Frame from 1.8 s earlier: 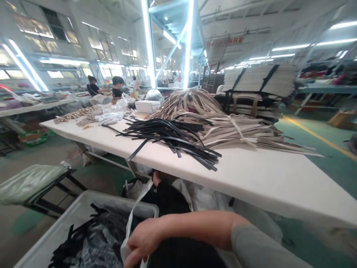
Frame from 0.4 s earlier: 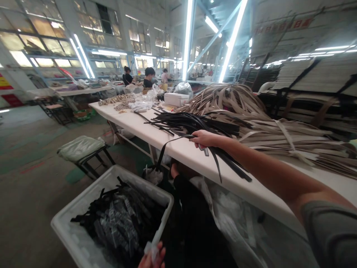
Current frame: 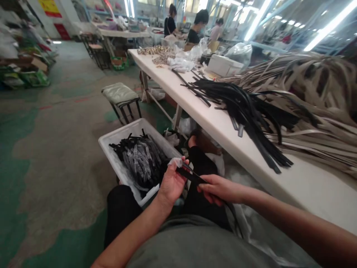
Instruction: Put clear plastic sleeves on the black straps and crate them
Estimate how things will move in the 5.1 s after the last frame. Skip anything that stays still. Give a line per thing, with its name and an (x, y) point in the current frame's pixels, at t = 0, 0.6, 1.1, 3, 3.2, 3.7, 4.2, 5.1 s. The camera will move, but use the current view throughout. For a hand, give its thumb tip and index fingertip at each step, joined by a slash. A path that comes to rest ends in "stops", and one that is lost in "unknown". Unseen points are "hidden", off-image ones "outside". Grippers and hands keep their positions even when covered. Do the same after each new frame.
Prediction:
clear plastic sleeve: (176, 162) (170, 177) (163, 180) hidden hidden (160, 174) (154, 174) (145, 182)
black strap: (192, 177) (197, 208) (184, 195) hidden hidden (174, 181) (177, 189) (178, 193)
black strap: (196, 176) (201, 201) (187, 196) hidden hidden hidden (179, 177) (196, 188)
left hand: (176, 161)/(179, 160) (184, 182)/(186, 181) (175, 179)/(177, 175) unknown
right hand: (198, 188)/(201, 192) (212, 228)/(210, 229) (189, 201)/(187, 209) unknown

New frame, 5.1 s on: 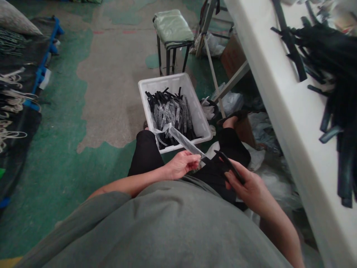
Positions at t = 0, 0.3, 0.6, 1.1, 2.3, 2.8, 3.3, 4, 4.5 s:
clear plastic sleeve: (178, 136) (183, 139) (184, 144) (183, 145) (189, 141) (194, 143) (191, 153) (199, 174) (205, 172)
black strap: (208, 161) (207, 162) (207, 164) (207, 163) (204, 156) (204, 157) (194, 158) (201, 173) (206, 170)
black strap: (230, 167) (226, 163) (220, 161) (219, 161) (216, 153) (198, 158) (230, 180) (230, 129) (207, 140)
left hand: (202, 156)/(197, 157) (201, 157)/(196, 159) (203, 160)/(199, 162) (205, 162)/(201, 163) (200, 151)/(192, 152) (201, 156)/(198, 153) (171, 103)/(176, 107) (205, 140)/(203, 139) (212, 133)/(212, 135)
right hand: (222, 171)/(216, 157) (217, 167)/(212, 154) (214, 167)/(210, 155) (214, 167)/(210, 155) (213, 162)/(206, 151) (208, 161)/(200, 154) (225, 185)/(220, 188) (224, 135)/(212, 135) (209, 150)/(201, 153)

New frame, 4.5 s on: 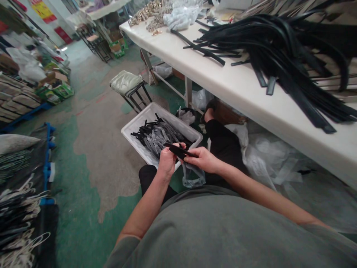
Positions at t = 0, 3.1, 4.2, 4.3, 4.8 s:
black strap: (180, 152) (252, 100) (198, 169) (197, 150) (185, 138)
clear plastic sleeve: hidden (230, 128) (177, 160) (174, 162) (177, 166)
left hand: (179, 145)/(182, 145) (169, 242)/(191, 221) (165, 148)/(165, 148) (171, 149)/(168, 150) (182, 153)/(179, 150)
right hand: (184, 160)/(183, 164) (227, 124)/(220, 127) (191, 171)/(191, 177) (192, 158)/(189, 166) (181, 149)/(185, 149)

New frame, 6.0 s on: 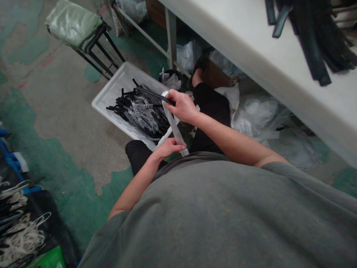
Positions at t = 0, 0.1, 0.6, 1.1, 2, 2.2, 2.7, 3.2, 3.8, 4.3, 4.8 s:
black strap: (165, 99) (165, 100) (171, 92) (178, 135) (167, 127) (170, 130) (158, 129) (163, 132) (169, 135) (171, 133) (171, 139)
clear plastic sleeve: (175, 127) (175, 127) (162, 128) (151, 123) (150, 122) (141, 128) (129, 129) (140, 130) (143, 134) (143, 133) (148, 130)
left hand: (186, 148)/(185, 146) (186, 149)/(186, 148) (174, 135)/(174, 140) (154, 119)/(158, 126) (166, 129)/(168, 133) (159, 129)/(159, 133) (155, 131)/(159, 134) (155, 131)/(158, 129) stops
right hand: (166, 104)/(167, 104) (166, 104)/(167, 104) (170, 98)/(171, 110) (183, 144)/(192, 156) (179, 133)/(169, 122) (179, 132)/(167, 117) (168, 129)/(157, 116) (169, 131)/(158, 121) (180, 136)/(169, 128) (183, 132)/(174, 123) (183, 164)/(165, 142)

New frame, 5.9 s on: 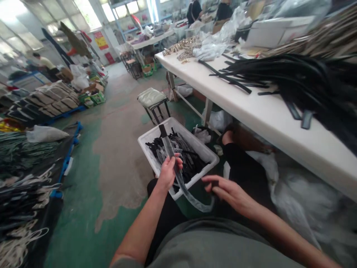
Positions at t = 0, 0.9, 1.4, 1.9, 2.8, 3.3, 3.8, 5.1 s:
black strap: (187, 194) (225, 197) (201, 180) hidden hidden hidden hidden hidden
clear plastic sleeve: (187, 194) (214, 210) (190, 171) hidden hidden hidden hidden hidden
clear plastic sleeve: hidden hidden hidden hidden (264, 209) (246, 196) (218, 178) (205, 167)
left hand: (176, 157)/(178, 155) (209, 203)/(209, 207) unknown
right hand: (213, 188)/(208, 193) (253, 171)/(242, 172) (235, 211)/(223, 198) (346, 239)/(345, 241) (238, 224)/(236, 230) (228, 203)/(223, 198) (197, 190)/(193, 193) (198, 154)/(197, 152)

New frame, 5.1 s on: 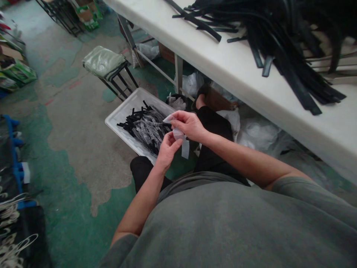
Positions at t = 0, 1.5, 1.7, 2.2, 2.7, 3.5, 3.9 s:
clear plastic sleeve: (178, 134) hidden hidden hidden hidden (189, 135) (192, 142)
small bunch of black straps: hidden (289, 48) (297, 31) outside (290, 122) (220, 161) (209, 161)
right hand: (169, 122)/(168, 120) (283, 42)/(294, 34) (290, 37)/(298, 32) outside (291, 134)/(283, 138) (252, 195)/(239, 192) (204, 150)/(204, 165)

